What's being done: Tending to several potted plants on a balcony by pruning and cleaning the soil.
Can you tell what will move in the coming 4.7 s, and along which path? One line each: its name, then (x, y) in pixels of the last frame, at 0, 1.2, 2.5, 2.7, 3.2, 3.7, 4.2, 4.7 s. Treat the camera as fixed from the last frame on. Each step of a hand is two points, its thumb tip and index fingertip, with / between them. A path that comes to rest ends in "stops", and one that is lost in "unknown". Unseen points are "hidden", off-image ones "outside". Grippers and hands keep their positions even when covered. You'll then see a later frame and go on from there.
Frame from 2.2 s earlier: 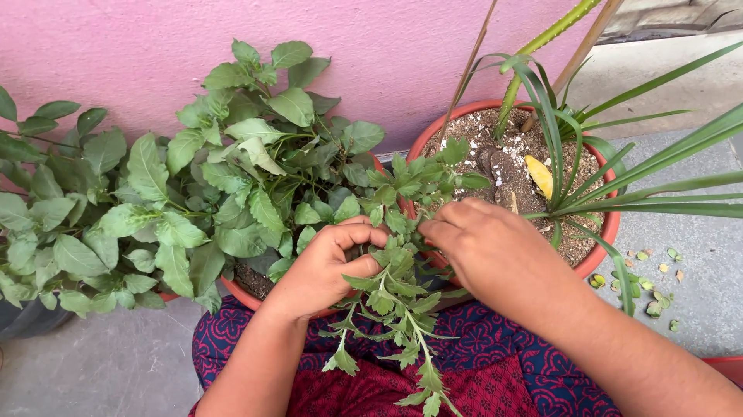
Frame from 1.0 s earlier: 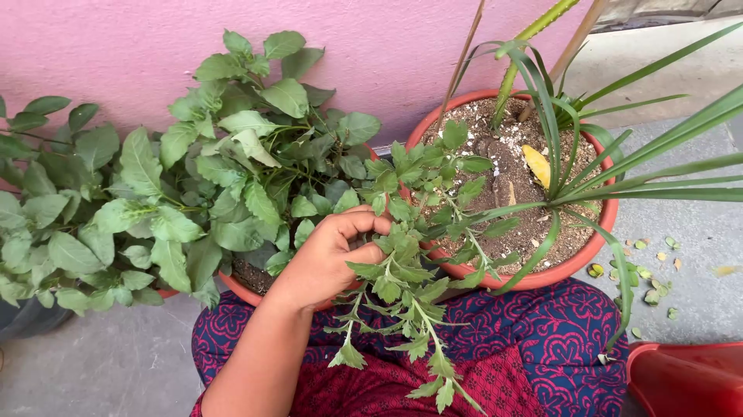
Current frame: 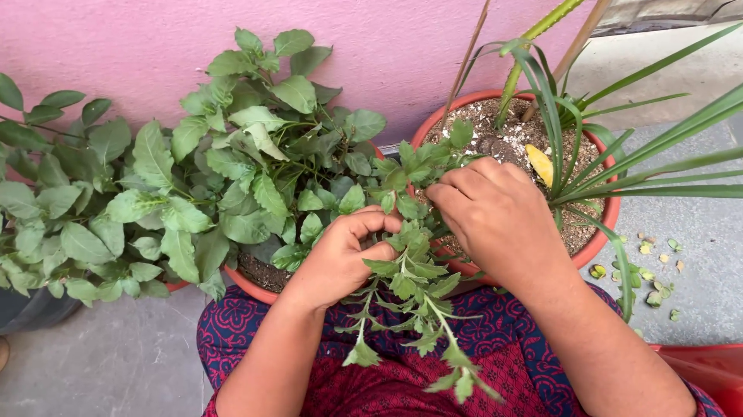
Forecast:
chrysanthemum plant with lobed leaves: (416, 246) (416, 245) (417, 241) (416, 242) (421, 243) (422, 244) (431, 226) (428, 146)
small green leafy sprig: hidden hidden hidden hidden (464, 200) (503, 202) (643, 287) (740, 296)
left hand: (394, 256)/(405, 241) (391, 254)/(401, 237) (390, 253)/(402, 233) (390, 253)/(402, 234) (390, 254)/(400, 236) (391, 253)/(401, 234) (391, 194)/(408, 185) (337, 121)/(365, 102)
right hand: (444, 211)/(435, 194) (441, 238)/(423, 218) (436, 215)/(436, 199) (443, 209)/(445, 198) (481, 207)/(488, 193) (526, 211)/(527, 197) (664, 308)/(670, 309) (742, 326)/outside

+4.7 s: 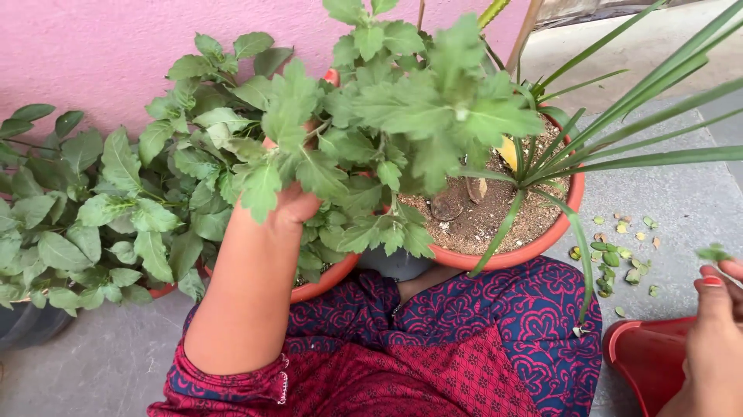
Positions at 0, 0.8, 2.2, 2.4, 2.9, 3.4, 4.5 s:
chrysanthemum plant with lobed leaves: (389, 122) (376, 60) (363, 57) (352, 75) (388, 81) (420, 96) (435, 95)
small green leafy sprig: (715, 255) (599, 243) stops
left hand: (298, 103)/(327, 85) (414, 150)/(404, 124) (353, 142)/(351, 125) (270, 205)/(272, 173) (183, 301)/(178, 290) (199, 296)/(194, 283) (203, 294)/(201, 282)
right hand: (711, 278)/(727, 266) (574, 268)/(571, 255) (544, 280)/(528, 280) (410, 258)/(391, 236) (419, 109)/(419, 94) (417, 111)/(423, 99) (408, 101)/(418, 88)

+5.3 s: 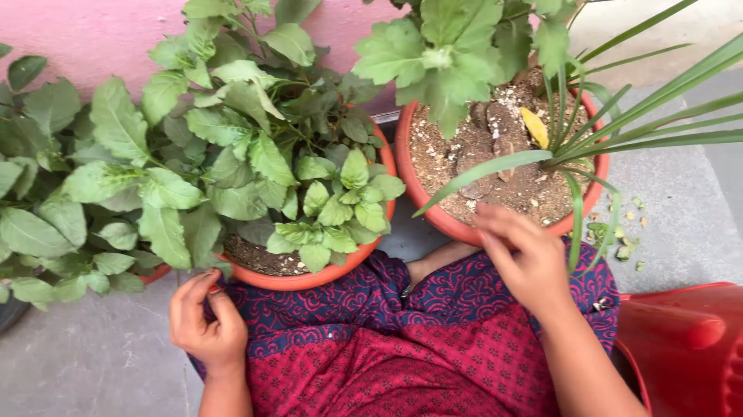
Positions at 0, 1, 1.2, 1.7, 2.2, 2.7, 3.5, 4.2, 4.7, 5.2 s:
left hand: (214, 287)/(215, 273) (435, 160)/(444, 146) (433, 145)/(433, 142) (432, 152)/(437, 146) (430, 149)/(431, 148) (449, 159)/(456, 149) (533, 284)/(547, 271) (458, 210)/(461, 177) (457, 211)/(455, 175) (456, 222)/(452, 191)
right hand: (486, 235)/(485, 218) (571, 250)/(593, 228) (570, 250)/(585, 229) (571, 248)/(579, 230) (573, 248)/(578, 231) (577, 248)/(582, 236) (570, 289)/(564, 277) outside outside (507, 189)/(472, 154)

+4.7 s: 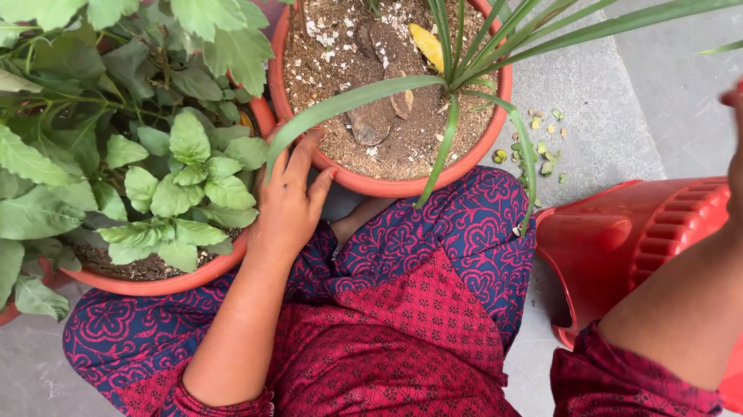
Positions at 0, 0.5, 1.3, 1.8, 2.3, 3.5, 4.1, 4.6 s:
left hand: (330, 171)/(317, 129) (338, 182)/(325, 149) (332, 184)/(324, 155) (330, 185)/(324, 154) (333, 184)/(327, 155) (333, 184)/(330, 155) stops
right hand: (720, 100)/(707, 96) (379, 136)/(334, 100) (364, 99)/(325, 76) (368, 97)/(327, 74) (356, 104)/(322, 87) (357, 83)/(316, 62) (361, 83)/(339, 81) (356, 87)/(321, 79)

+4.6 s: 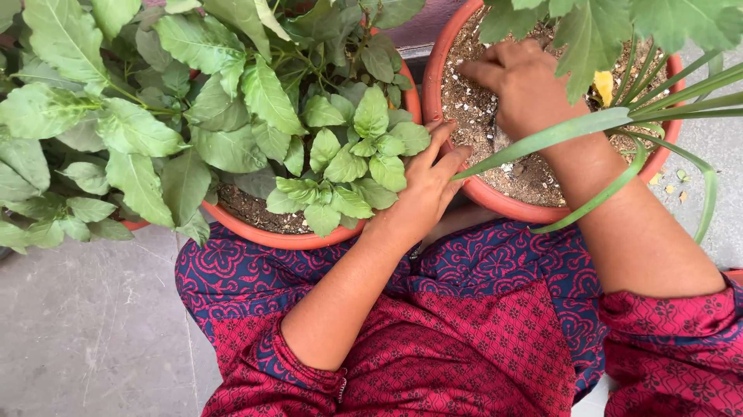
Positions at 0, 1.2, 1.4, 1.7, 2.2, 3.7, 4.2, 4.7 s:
right hand: (505, 91)/(470, 75) (513, 83)/(493, 82) (515, 82)/(487, 72) (511, 79)/(491, 71) (511, 82)/(493, 79) (511, 87)/(492, 87) (523, 81)/(508, 83) (526, 81)/(508, 74)

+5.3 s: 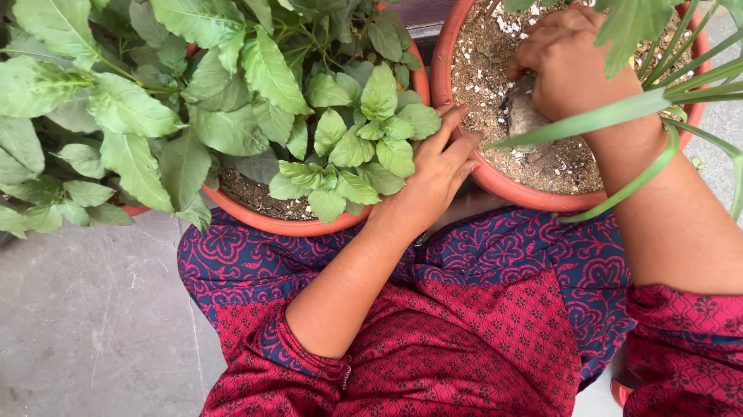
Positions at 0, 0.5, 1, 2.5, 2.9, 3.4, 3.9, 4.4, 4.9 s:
flat grey oval seed husk: (526, 114) (526, 114) (526, 114) (547, 148) (540, 144) (543, 134) (547, 124) stops
right hand: (538, 72)/(519, 79) (545, 108)/(532, 75) (594, 130)/(571, 85) (516, 112)/(525, 95) (504, 118)/(516, 91) (524, 121)/(521, 97) (551, 127)/(550, 109) (557, 72)/(575, 44) (600, 59)/(620, 38)

